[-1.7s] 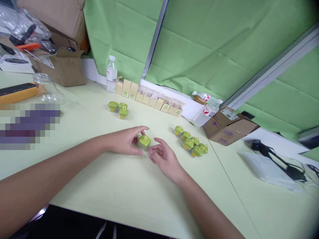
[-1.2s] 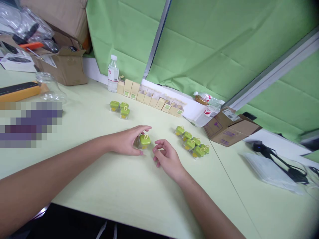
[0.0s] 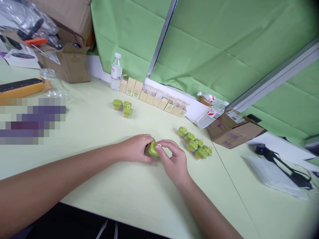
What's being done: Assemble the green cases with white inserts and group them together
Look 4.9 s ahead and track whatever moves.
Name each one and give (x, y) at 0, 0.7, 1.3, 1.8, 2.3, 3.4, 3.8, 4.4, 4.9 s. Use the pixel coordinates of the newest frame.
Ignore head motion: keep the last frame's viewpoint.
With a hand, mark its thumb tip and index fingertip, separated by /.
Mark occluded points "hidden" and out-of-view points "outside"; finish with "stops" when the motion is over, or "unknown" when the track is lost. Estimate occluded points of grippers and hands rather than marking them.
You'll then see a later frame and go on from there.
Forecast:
green-lidded case with loop: (153, 149) (151, 151) (148, 143) (117, 113) (118, 109) stops
green case lid: (193, 145) (193, 145) (193, 145) (193, 145) (193, 145) (152, 152) (154, 147) (165, 142) (155, 150)
clear plastic case base: (191, 149) (191, 149) (191, 149) (191, 149) (191, 149) (145, 150) (147, 146) (143, 134) (143, 129)
small yellow loop: hidden hidden hidden hidden hidden (155, 152) (160, 145) hidden hidden
left hand: (155, 163)/(152, 151) (154, 163)/(156, 150) (150, 150)/(153, 142) (120, 117)/(123, 111) (119, 111)/(122, 100) (151, 161)/(156, 151) (152, 158)/(159, 143) (147, 139)/(156, 127) (150, 154)/(168, 150)
right hand: (157, 147)/(155, 146) (154, 149)/(152, 149) (159, 145)/(159, 142) (159, 147)/(158, 144) (161, 146)/(160, 142) (156, 151)/(153, 151) (160, 144)/(158, 145) (163, 142)/(163, 140) (153, 152)/(151, 148)

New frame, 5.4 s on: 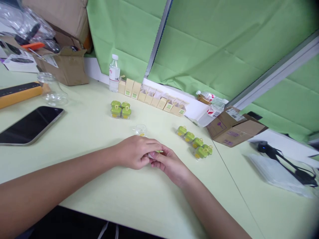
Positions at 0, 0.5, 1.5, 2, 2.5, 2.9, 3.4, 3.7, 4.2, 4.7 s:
green case lid: (157, 153) (156, 152) (148, 145) (152, 145) (152, 143) (153, 143) (159, 139) (162, 138) (155, 140) (154, 142)
left hand: (147, 155)/(166, 153) (149, 157)/(167, 152) (146, 142)/(155, 142) (155, 143)/(156, 137) (35, 112)/(24, 105) (51, 103)/(40, 97) (152, 134)/(153, 137) (154, 141)/(159, 141) (157, 142)/(156, 142) (156, 147)/(156, 145)
right hand: (151, 152)/(149, 149) (152, 155)/(150, 147) (156, 152)/(156, 145) (153, 154)/(153, 138) (151, 150)/(153, 138) (150, 149)/(153, 137) (157, 145)/(160, 134) (159, 146)/(163, 133) (161, 148)/(160, 138) (163, 145)/(163, 141)

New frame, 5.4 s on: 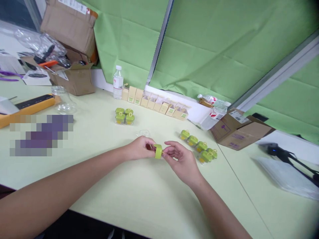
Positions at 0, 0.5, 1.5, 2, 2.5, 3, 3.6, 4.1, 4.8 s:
green case lid: (159, 152) (158, 154) (161, 151) (169, 146) (155, 147) stops
small yellow loop: (163, 151) hidden hidden (153, 138) (150, 135) (147, 140) (143, 146) stops
left hand: (158, 156)/(157, 154) (156, 158)/(154, 157) (157, 154)/(156, 153) (153, 140)/(151, 140) (152, 137)/(153, 138) (145, 146)/(141, 149) (137, 119)/(131, 123) (141, 121)/(127, 125) (135, 130)/(133, 131)
right hand: (164, 154)/(164, 145) (163, 156)/(163, 151) (162, 157)/(161, 145) (168, 149)/(171, 142) (156, 154)/(155, 148) (161, 155)/(160, 144) (183, 140)/(184, 142) (173, 145)/(190, 154) (185, 152)/(185, 151)

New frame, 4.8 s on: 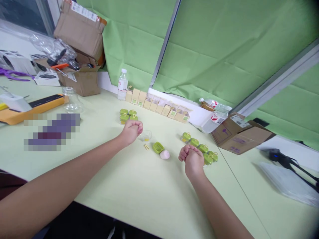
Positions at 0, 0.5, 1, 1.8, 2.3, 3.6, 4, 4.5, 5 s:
green case lid: (158, 147) (158, 147) (158, 147) (157, 149) (160, 154) (163, 150) (166, 151) (166, 153) (167, 158)
small yellow loop: (146, 147) (147, 147) (164, 147) (169, 146) (163, 152) hidden hidden hidden hidden
left hand: (139, 131)/(137, 132) (144, 147)/(148, 151) (160, 148)/(160, 146) (155, 154)/(162, 143) (162, 159)/(167, 153) (163, 158)/(166, 147) (164, 158)/(169, 148) (165, 161)/(170, 151) (162, 160)/(175, 156)
right hand: (186, 153)/(186, 153) (175, 150)/(170, 151) (165, 151)/(166, 148) (170, 147)/(169, 147) (167, 154)/(163, 153) (168, 151)/(170, 147) (168, 149)/(166, 150) (165, 152)/(164, 152) (165, 154)/(167, 154)

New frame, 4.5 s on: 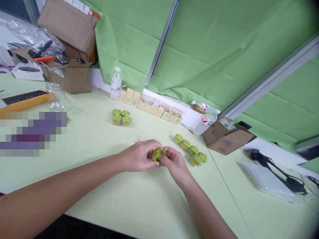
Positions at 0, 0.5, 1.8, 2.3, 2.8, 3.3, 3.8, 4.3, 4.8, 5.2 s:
green case lid: (159, 155) (159, 160) (157, 150) (152, 143) (151, 141) (150, 142) (153, 150) (156, 147) stops
white rounded insert: hidden hidden hidden (158, 155) (159, 153) (163, 150) (162, 150) (162, 149) (162, 148) (159, 151)
left hand: (158, 163)/(162, 153) (155, 163)/(167, 159) (159, 159)/(163, 145) (153, 150)/(156, 139) (153, 148)/(155, 137) (152, 149)/(154, 137) (153, 157)/(160, 146) (156, 155)/(158, 142) stops
right hand: (157, 154)/(157, 154) (157, 156)/(159, 156) (160, 158)/(157, 154) (157, 158)/(155, 153) (157, 155)/(156, 149) (162, 152)/(163, 146) (160, 155)/(160, 143) (161, 154)/(165, 147) (162, 154)/(164, 145) (159, 157)/(161, 147)

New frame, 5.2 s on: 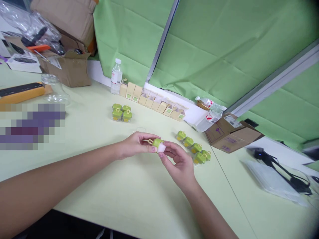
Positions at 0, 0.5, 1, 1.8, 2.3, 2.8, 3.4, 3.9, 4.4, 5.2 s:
green case lid: (157, 143) (157, 143) (157, 144) (158, 145) (158, 145) (157, 141) (159, 152) (156, 150) (156, 143) (140, 132)
white rounded insert: (161, 148) (163, 147) (162, 147) (163, 149) (164, 148) (162, 145) (163, 158) (158, 154) (158, 149) hidden
small yellow loop: (150, 141) (151, 141) (151, 141) (151, 142) (152, 141) (151, 138) (153, 148) (149, 146) (152, 137) hidden
left hand: (158, 150)/(161, 139) (158, 147)/(162, 139) (158, 149)/(162, 139) (158, 150)/(163, 140) (159, 151)/(163, 139) (157, 146)/(163, 137) (158, 155)/(165, 148) (159, 154)/(151, 148) (155, 137)/(152, 140) (141, 127)/(139, 132)
right hand: (162, 155)/(163, 144) (163, 153)/(165, 143) (162, 154)/(163, 143) (164, 155)/(165, 145) (165, 155)/(165, 145) (168, 148)/(172, 139) (162, 151)/(163, 144) (152, 161)/(156, 144) (159, 153)/(162, 144) (160, 154)/(159, 148)

